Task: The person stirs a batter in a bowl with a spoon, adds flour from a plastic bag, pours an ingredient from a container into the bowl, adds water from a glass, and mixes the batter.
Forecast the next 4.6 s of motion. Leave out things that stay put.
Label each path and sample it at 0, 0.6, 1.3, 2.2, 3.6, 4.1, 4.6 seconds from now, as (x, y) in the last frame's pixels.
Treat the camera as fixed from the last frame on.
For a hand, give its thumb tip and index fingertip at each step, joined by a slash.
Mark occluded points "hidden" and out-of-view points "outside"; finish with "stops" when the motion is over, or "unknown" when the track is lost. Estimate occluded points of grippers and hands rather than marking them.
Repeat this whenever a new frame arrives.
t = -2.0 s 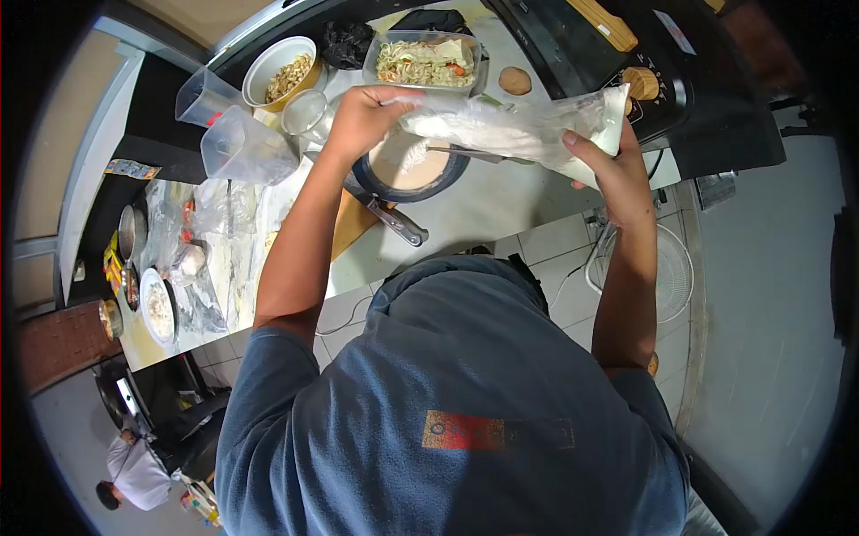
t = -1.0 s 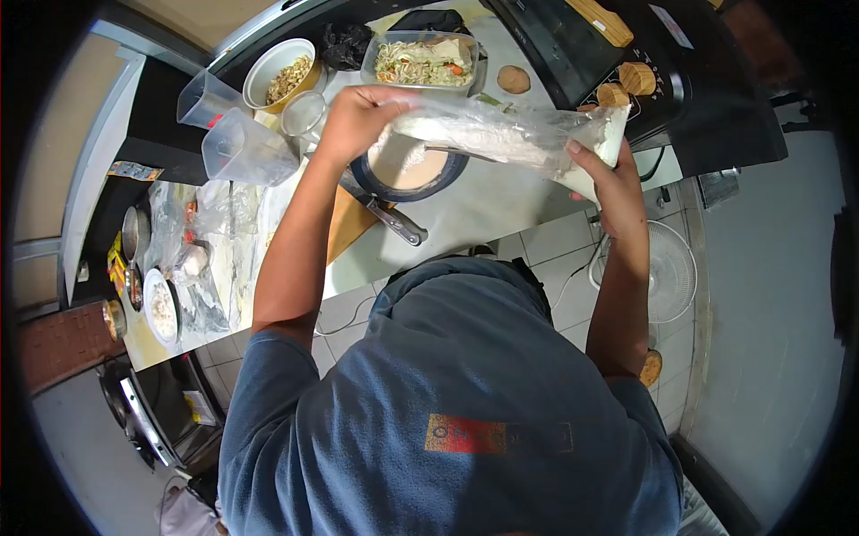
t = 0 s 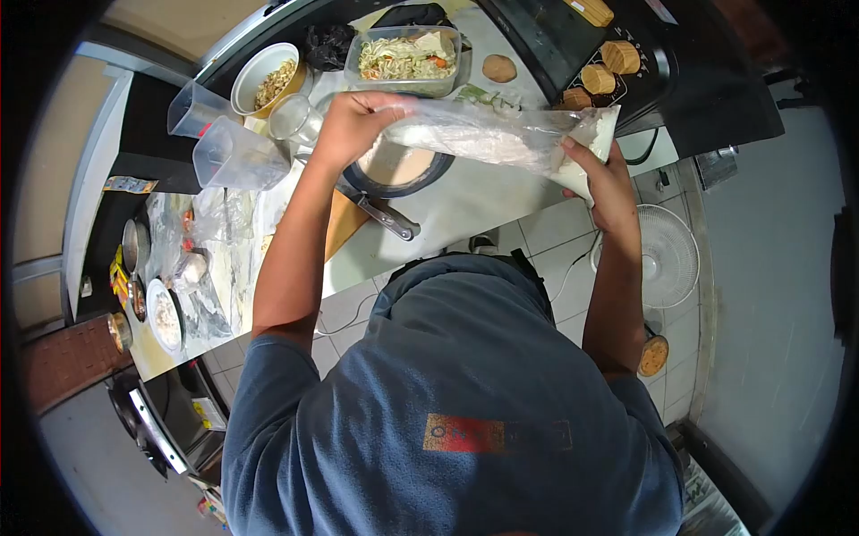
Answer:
clear plastic bag of flour: (502, 141) (516, 145) (505, 156) (462, 154) (531, 146) (565, 157) (573, 156)
left hand: (407, 111)/(411, 104) (419, 121)/(422, 113) (436, 129)/(438, 120) (442, 129)/(442, 122) (494, 136)/(506, 122) (554, 141)/(561, 123) (567, 114)/(575, 108)
right hand: (566, 140)/(574, 129) (581, 142)/(589, 131) (574, 155)/(574, 154) (451, 149)/(458, 138) (561, 131)/(543, 135) (598, 148)/(579, 140) (618, 153)/(594, 146)

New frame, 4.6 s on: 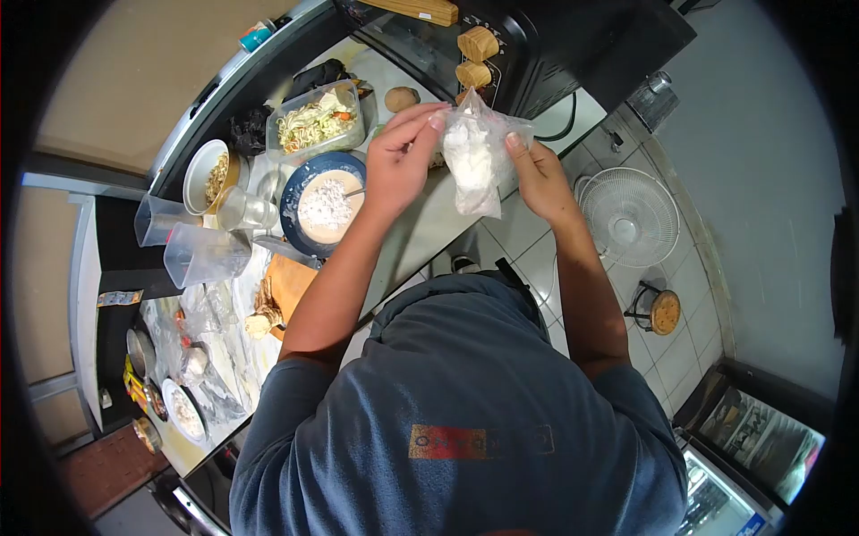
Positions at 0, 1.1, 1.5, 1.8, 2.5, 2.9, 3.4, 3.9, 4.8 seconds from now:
clear plastic bag of flour: (475, 157) (466, 142) (418, 123) (293, 144) (151, 327) (166, 312) (169, 294) stops
left hand: (440, 124)/(448, 113) (416, 90)/(427, 88) (315, 109)/(321, 94) (189, 246)/(202, 234) (203, 432)/(214, 427) (206, 415)/(215, 411) (195, 319)/(205, 317) (262, 235)/(268, 234) (281, 234)/(284, 236)
right hand: (509, 136)/(489, 139) (468, 161)/(466, 140) (433, 130)/(438, 138) (276, 134)/(283, 147) (127, 313)/(139, 304) (158, 299)/(165, 294) (285, 169)/(306, 155) (358, 206)/(369, 192) (361, 196)/(357, 193)

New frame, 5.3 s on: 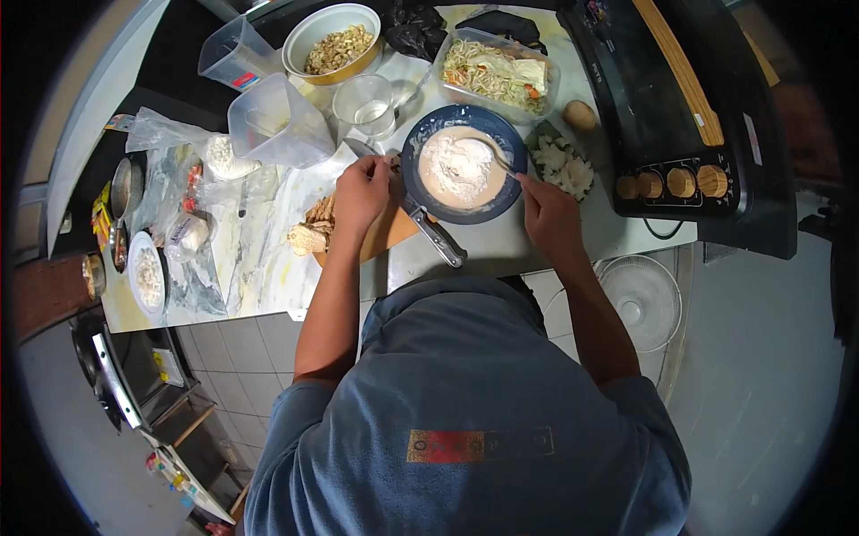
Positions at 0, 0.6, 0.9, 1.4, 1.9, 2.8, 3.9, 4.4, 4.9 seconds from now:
metal spoon: (502, 163) (500, 173) (514, 182) stops
tall clear container with red label: (238, 55) (238, 55) (245, 55) (233, 19) (451, 53) (414, 138) (434, 142) (427, 138) (435, 142)
left hand: (387, 159)/(385, 164) (203, 97)/(190, 103) (219, 80)/(220, 18) (216, 45)/outside (406, 112)/outside (379, 159)/(423, 92) (387, 160)/(449, 101) (376, 158)/(438, 98) (390, 158)/(445, 104)
right hand: (529, 190)/(522, 176) (524, 184)/(539, 170) (562, 180)/(577, 162) (586, 163)/(604, 150) (449, 124)/outside (575, 165)/(625, 115) (578, 192)/(613, 142) (578, 188)/(610, 139) (574, 188)/(605, 139)

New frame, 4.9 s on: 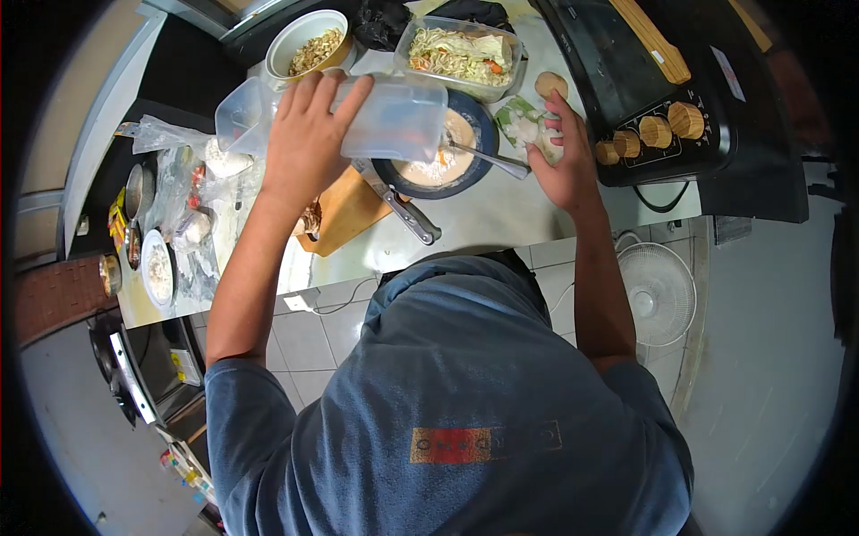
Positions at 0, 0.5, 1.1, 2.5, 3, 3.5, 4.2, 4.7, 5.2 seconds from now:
tall clear container with red label: (383, 118) (366, 119) (354, 106) (363, 123) (372, 129) (376, 129) (363, 127) (356, 103) (315, 102)
left hand: (334, 134)/(370, 77) (324, 147)/(352, 78) (334, 163)/(306, 83) (333, 145)/(357, 85) (332, 138)/(370, 91) (333, 137)/(375, 90) (323, 145)/(360, 92) (328, 162)/(307, 82) (316, 168)/(253, 74)
right hand: (534, 149)/(556, 93) (528, 153)/(548, 98) (501, 133)/(512, 68) (527, 111)/(538, 41) (542, 124)/(556, 57) (544, 126)/(558, 60) (532, 124)/(541, 61) (479, 125)/(483, 46) (361, 144)/(356, 12)

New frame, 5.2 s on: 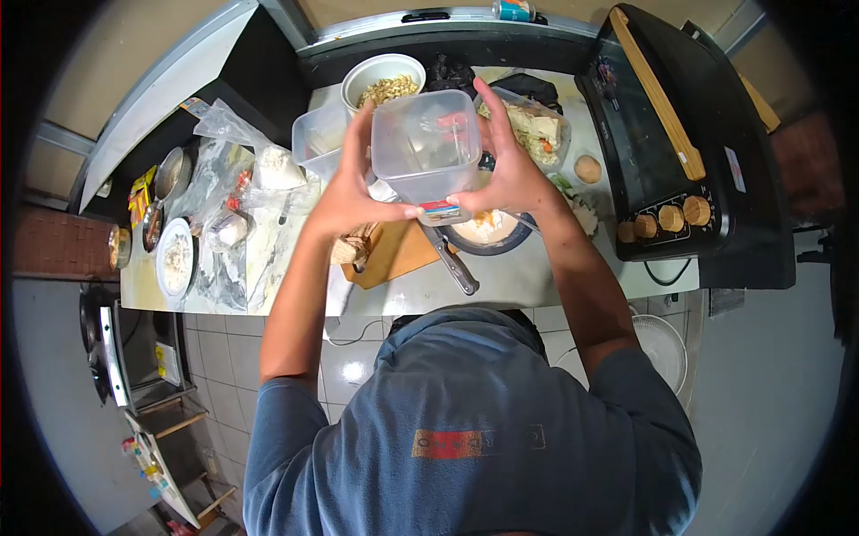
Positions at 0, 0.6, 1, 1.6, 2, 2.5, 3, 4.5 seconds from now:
metal spoon: (522, 221) (522, 221) (518, 218) (505, 216) (526, 204) (520, 201) (499, 192) (514, 217)
tall clear container with red label: (427, 150) (290, 42) (309, 81) (310, 90) stops
left hand: (417, 208)/(372, 104) (281, 42)/(242, 12) (313, 63)/(269, 51) (321, 85)/(280, 73) (393, 174)/(398, 178) (431, 196)/(428, 203) (432, 192)/(427, 210) (432, 199)/(426, 213)
right hand: (457, 197)/(478, 83) (511, 166)/(531, 128) (522, 234)/(550, 227) (524, 250)/(517, 228) (540, 226)/(535, 214) (538, 218)/(531, 205) (533, 207)/(527, 199) (524, 248)/(522, 226)

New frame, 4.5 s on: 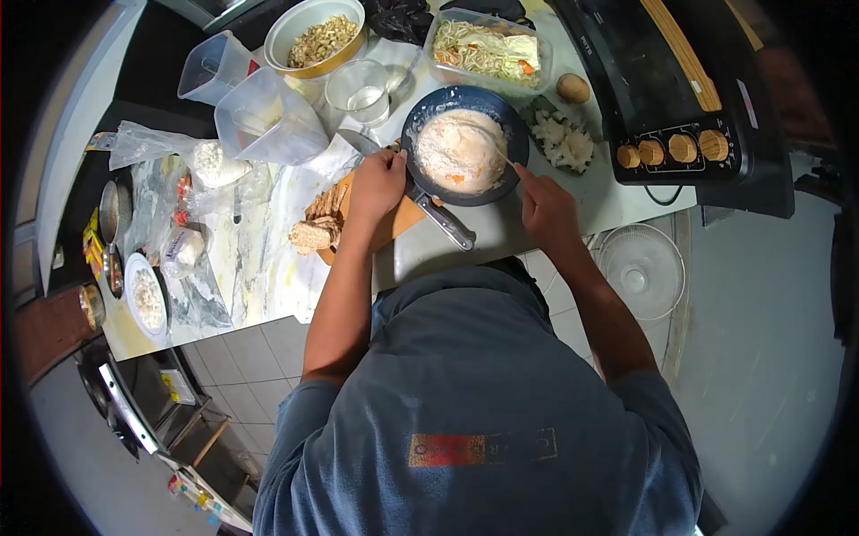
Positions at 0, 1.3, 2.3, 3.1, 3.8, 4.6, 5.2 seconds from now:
metal spoon: (501, 153) (482, 114) (486, 195) (474, 180) (497, 167) (507, 144) (498, 156)
left hand: (403, 152)/(399, 169) (400, 157)/(404, 172) (405, 154)/(406, 181) (393, 157)/(402, 178) (389, 154)/(399, 175) (376, 124)/(328, 113) (402, 102)/(358, 70)
right hand: (523, 191)/(517, 166) (515, 118)/(493, 111) (506, 204)/(503, 205) (506, 195)/(495, 184) (521, 176)/(512, 172) (540, 158)/(528, 149) (532, 175)/(517, 169)

